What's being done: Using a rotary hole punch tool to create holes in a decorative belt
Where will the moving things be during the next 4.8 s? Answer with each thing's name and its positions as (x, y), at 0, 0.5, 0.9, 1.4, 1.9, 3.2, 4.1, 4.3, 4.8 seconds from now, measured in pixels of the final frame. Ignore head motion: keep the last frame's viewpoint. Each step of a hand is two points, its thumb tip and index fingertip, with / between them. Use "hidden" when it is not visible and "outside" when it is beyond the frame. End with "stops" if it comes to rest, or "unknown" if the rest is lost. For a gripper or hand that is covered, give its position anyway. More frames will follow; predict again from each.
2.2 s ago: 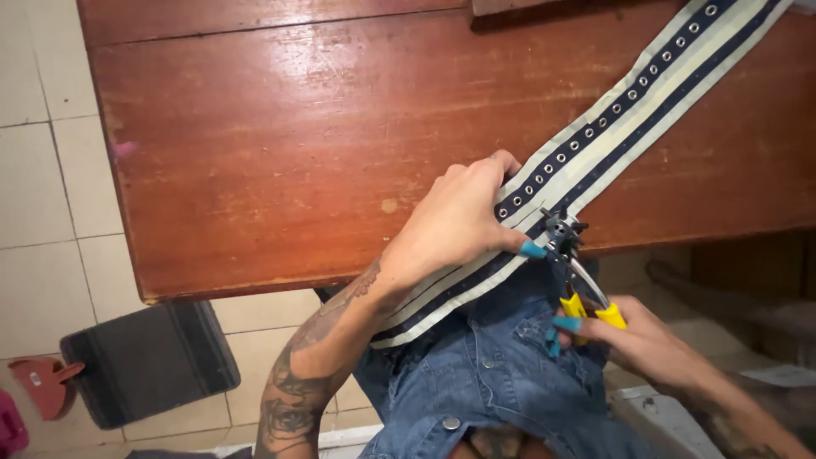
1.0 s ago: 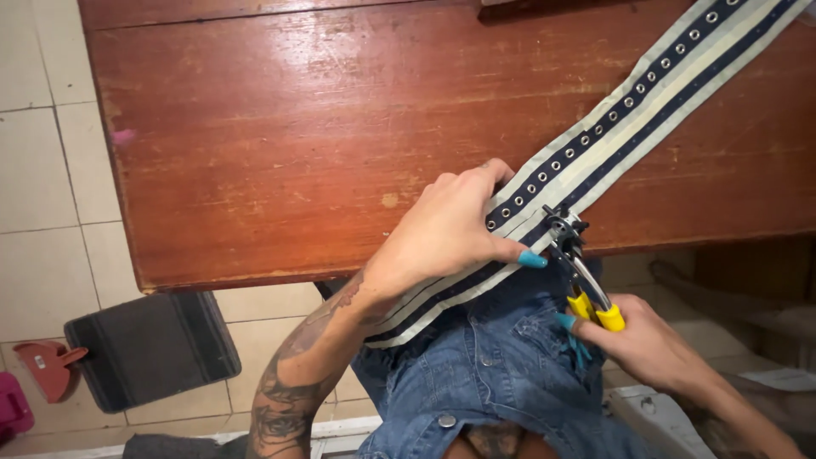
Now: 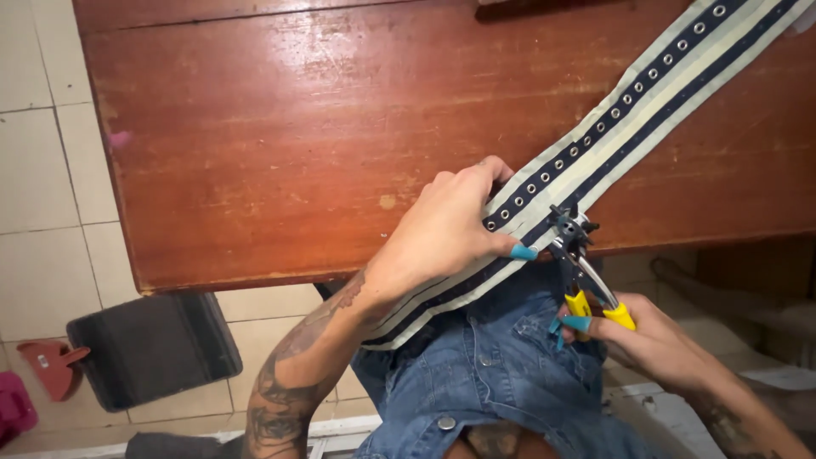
navy and cream striped belt: (546, 198) (547, 197) (544, 199) (540, 201) (543, 212) (553, 209) stops
yellow-handled rotary hole punch: (580, 269) (581, 266) (581, 267) (577, 267) (587, 273) (586, 271) (588, 268) (589, 272) (599, 268)
left hand: (520, 249)/(510, 199) (524, 249)/(511, 197) (525, 249)/(510, 198) (540, 240)/(521, 188) (527, 247)/(525, 194) (537, 243)/(533, 193) (551, 251)/(534, 191) (561, 246)/(552, 185) (549, 263)/(540, 196)
right hand: (574, 321)/(564, 329) (579, 317)/(576, 342) (573, 318)/(598, 341) (577, 319)/(610, 331) (576, 325)/(569, 336) (582, 319)/(568, 345) (572, 316)/(603, 343) (574, 320)/(614, 336) (588, 316)/(575, 343)

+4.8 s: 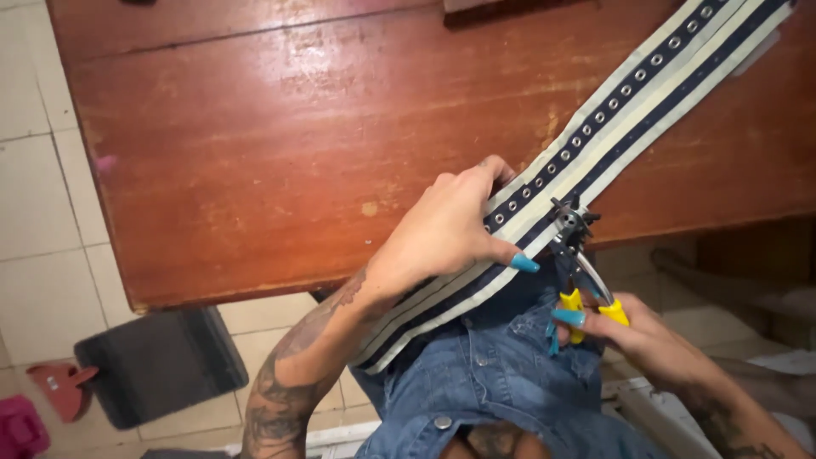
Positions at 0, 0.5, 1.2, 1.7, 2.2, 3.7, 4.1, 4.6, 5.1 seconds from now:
navy and cream striped belt: (525, 217) (521, 221) (522, 220) (520, 223) (519, 224) (523, 224) (515, 232) stops
right hand: (569, 315)/(559, 342) (567, 315)/(584, 341) (575, 315)/(564, 339) (572, 315)/(571, 340) (574, 314)/(569, 339) (582, 333)/(558, 317) (580, 331)/(562, 322) (578, 329)/(569, 335) (574, 323)/(583, 352)

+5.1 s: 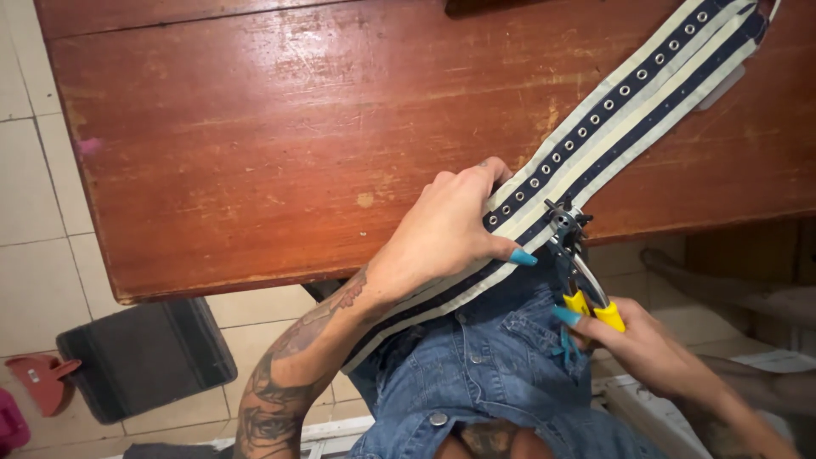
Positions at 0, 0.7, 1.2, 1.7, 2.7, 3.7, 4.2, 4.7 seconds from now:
left hand: (523, 258)/(508, 205) (531, 253)/(522, 187) (516, 268)/(506, 201) (513, 263)/(506, 200) (527, 251)/(516, 193) (600, 290)/(565, 292) (535, 253)/(468, 196) (528, 254)/(512, 194)
right hand: (572, 318)/(580, 348) (564, 319)/(566, 337) (569, 321)/(551, 316) (567, 321)/(553, 319) (568, 324)/(564, 319) (555, 349)/(547, 323) (556, 323)/(559, 327) (566, 329)/(554, 319)

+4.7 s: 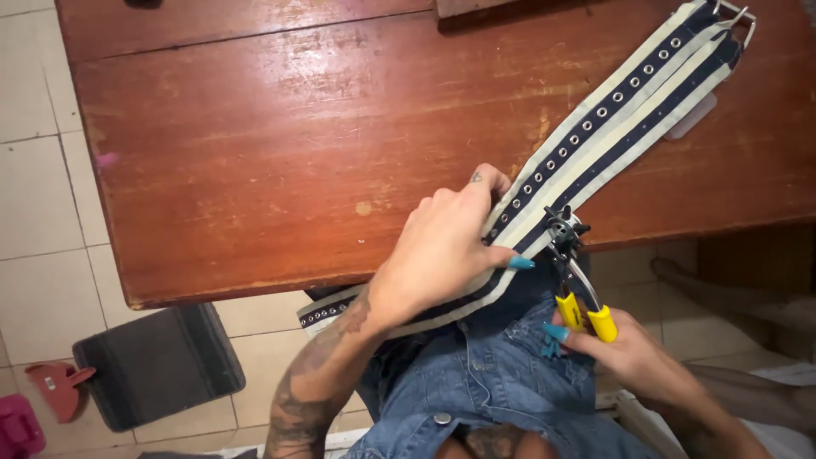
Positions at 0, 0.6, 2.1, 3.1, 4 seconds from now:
navy and cream striped belt: (516, 231) (504, 234) (499, 236) (494, 241) (503, 236)
yellow-handled rotary hole punch: (573, 273) (580, 269) (590, 263) (580, 267) (583, 269)
left hand: (518, 259)/(501, 201) (499, 264)/(488, 208) (489, 268)/(474, 217) (483, 271)/(471, 220) (518, 261)/(497, 203)
right hand: (564, 335)/(553, 325) (574, 324)/(558, 319) (576, 327)/(562, 310) (573, 321)/(562, 332) (566, 325)/(548, 320)

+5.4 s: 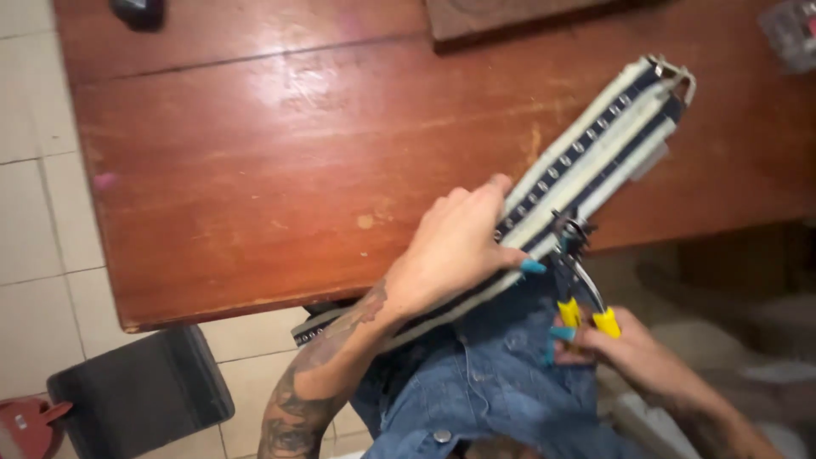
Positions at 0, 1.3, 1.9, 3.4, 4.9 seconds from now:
navy and cream striped belt: (518, 236) (526, 236) (524, 237) (527, 232) (536, 231)
left hand: (532, 267)/(512, 207) (547, 264)/(520, 195) (538, 268)/(515, 213) (543, 266)/(525, 201) (554, 257)/(539, 190)

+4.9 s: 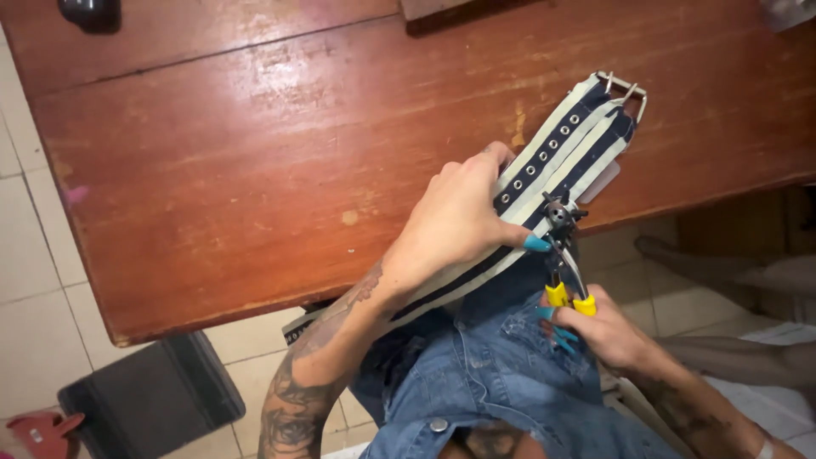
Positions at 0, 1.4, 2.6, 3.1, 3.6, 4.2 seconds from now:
navy and cream striped belt: (516, 214) (502, 224) (497, 232) (494, 235) (468, 250) (468, 250)
left hand: (535, 240)/(515, 171) (540, 253)/(501, 183) (508, 274)/(496, 198) (513, 263)/(496, 188) (577, 297)/(548, 259) (589, 276)/(560, 272)
right hand: (546, 313)/(545, 316) (541, 309)/(547, 327) (563, 314)/(544, 311) (561, 314)/(554, 314) (564, 306)/(565, 301) (559, 329)/(566, 298)

